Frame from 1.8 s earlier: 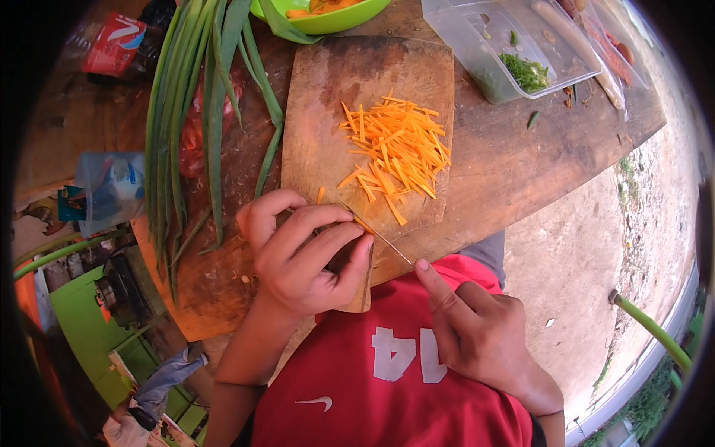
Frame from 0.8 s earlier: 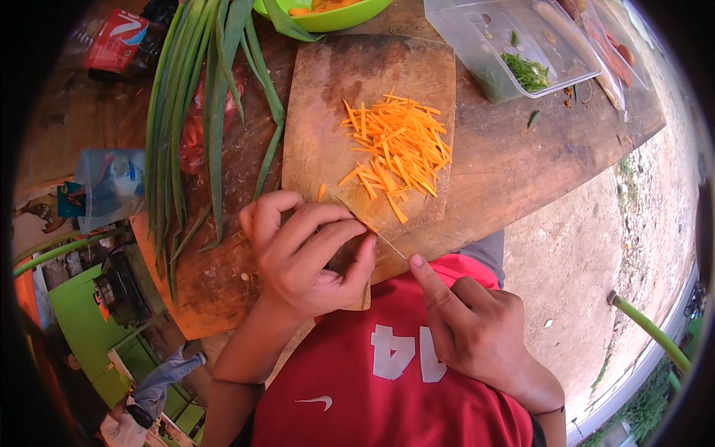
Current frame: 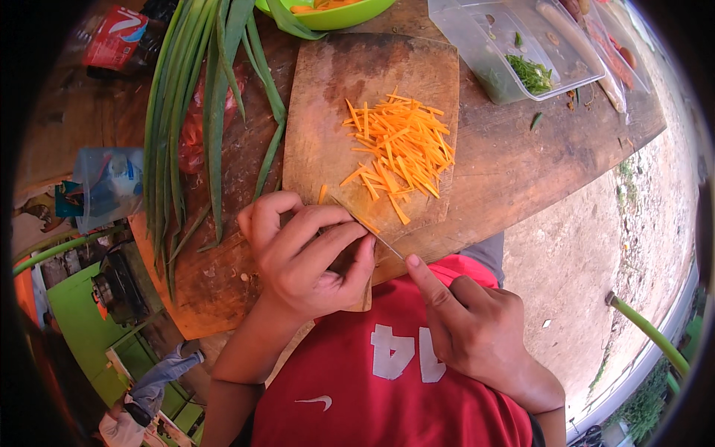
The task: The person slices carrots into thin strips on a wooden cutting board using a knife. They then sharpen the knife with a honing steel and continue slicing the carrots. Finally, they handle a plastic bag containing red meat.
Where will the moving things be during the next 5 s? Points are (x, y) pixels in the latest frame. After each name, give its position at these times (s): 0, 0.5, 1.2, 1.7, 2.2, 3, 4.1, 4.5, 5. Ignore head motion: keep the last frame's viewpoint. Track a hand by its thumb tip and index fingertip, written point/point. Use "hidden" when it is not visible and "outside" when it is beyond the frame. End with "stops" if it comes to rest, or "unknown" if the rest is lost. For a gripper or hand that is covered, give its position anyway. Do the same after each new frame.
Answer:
small kitchen knife: (387, 245) (384, 242) (388, 222) (433, 210) (372, 245) hidden (478, 97) (481, 97) (469, 98)
left hand: (358, 241)/(358, 233) (356, 241)/(357, 231) (339, 236)/(344, 219) (334, 221)/(342, 208) (280, 220)/(287, 195) (349, 216)/(348, 194) (403, 306)/(430, 287) (397, 310)/(427, 291) (398, 313)/(426, 294)
right hand: (441, 307)/(410, 257) (437, 307)/(405, 257) (418, 277)/(407, 220) (444, 267)/(451, 212) (433, 292)/(410, 251) (486, 192)/(483, 145) (492, 156)/(490, 120) (494, 156)/(493, 119) (487, 154)/(485, 117)

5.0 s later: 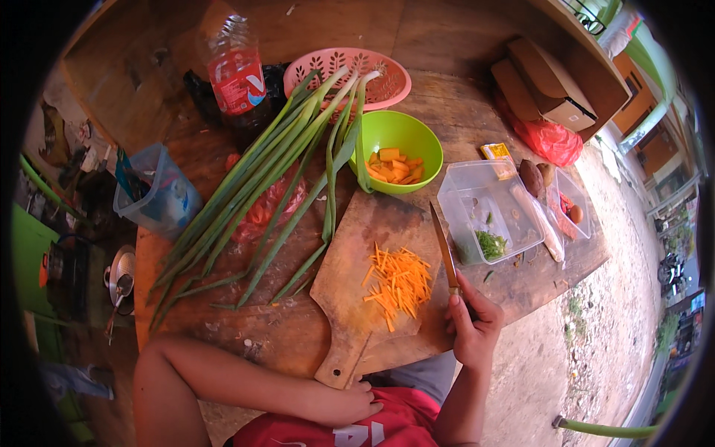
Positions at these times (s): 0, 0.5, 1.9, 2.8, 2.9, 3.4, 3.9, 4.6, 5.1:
thin red plastic bag of food: (269, 206) (269, 206) (269, 206) (269, 206) (269, 206) (269, 206) (269, 206) (291, 237) (287, 250)
bunch of spring onions: (269, 165) (269, 165) (269, 165) (269, 165) (269, 165) (269, 165) (241, 145) (244, 179) (249, 213)
left hand: (351, 417)/(378, 406) (345, 419)/(378, 405) (345, 419)/(377, 403) (357, 433)/(388, 419) (363, 437)/(392, 424) (384, 293)/(394, 267) (256, 192)/(254, 167) (262, 248)/(272, 199) (256, 250)/(254, 243)

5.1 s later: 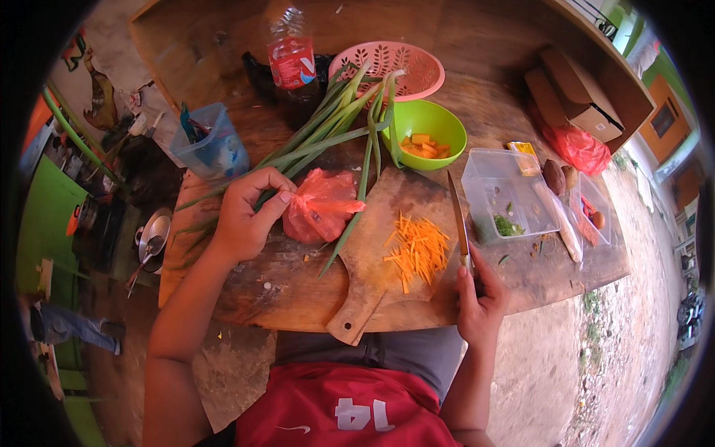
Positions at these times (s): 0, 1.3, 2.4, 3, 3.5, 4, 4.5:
small kitchen knife: (460, 227) (343, 199) (384, 184) (398, 197) (435, 201) (490, 267) (510, 312)
thin red plastic bag of food: (321, 206) (309, 234) (305, 233) (319, 238) (318, 248) (301, 247) (307, 235)
left hand: (293, 200)/(292, 195) (289, 245)/(287, 231) (262, 241)/(248, 231) (293, 266)/(273, 253) (308, 287)/(294, 258) (249, 259)/(253, 249) (273, 251)/(271, 227)
right hand: (461, 271)/(466, 248) (339, 238)/(345, 229) (339, 228)/(349, 232) (358, 256)/(370, 250) (384, 238)/(388, 245) (434, 284)/(433, 289) (466, 317)/(464, 323)

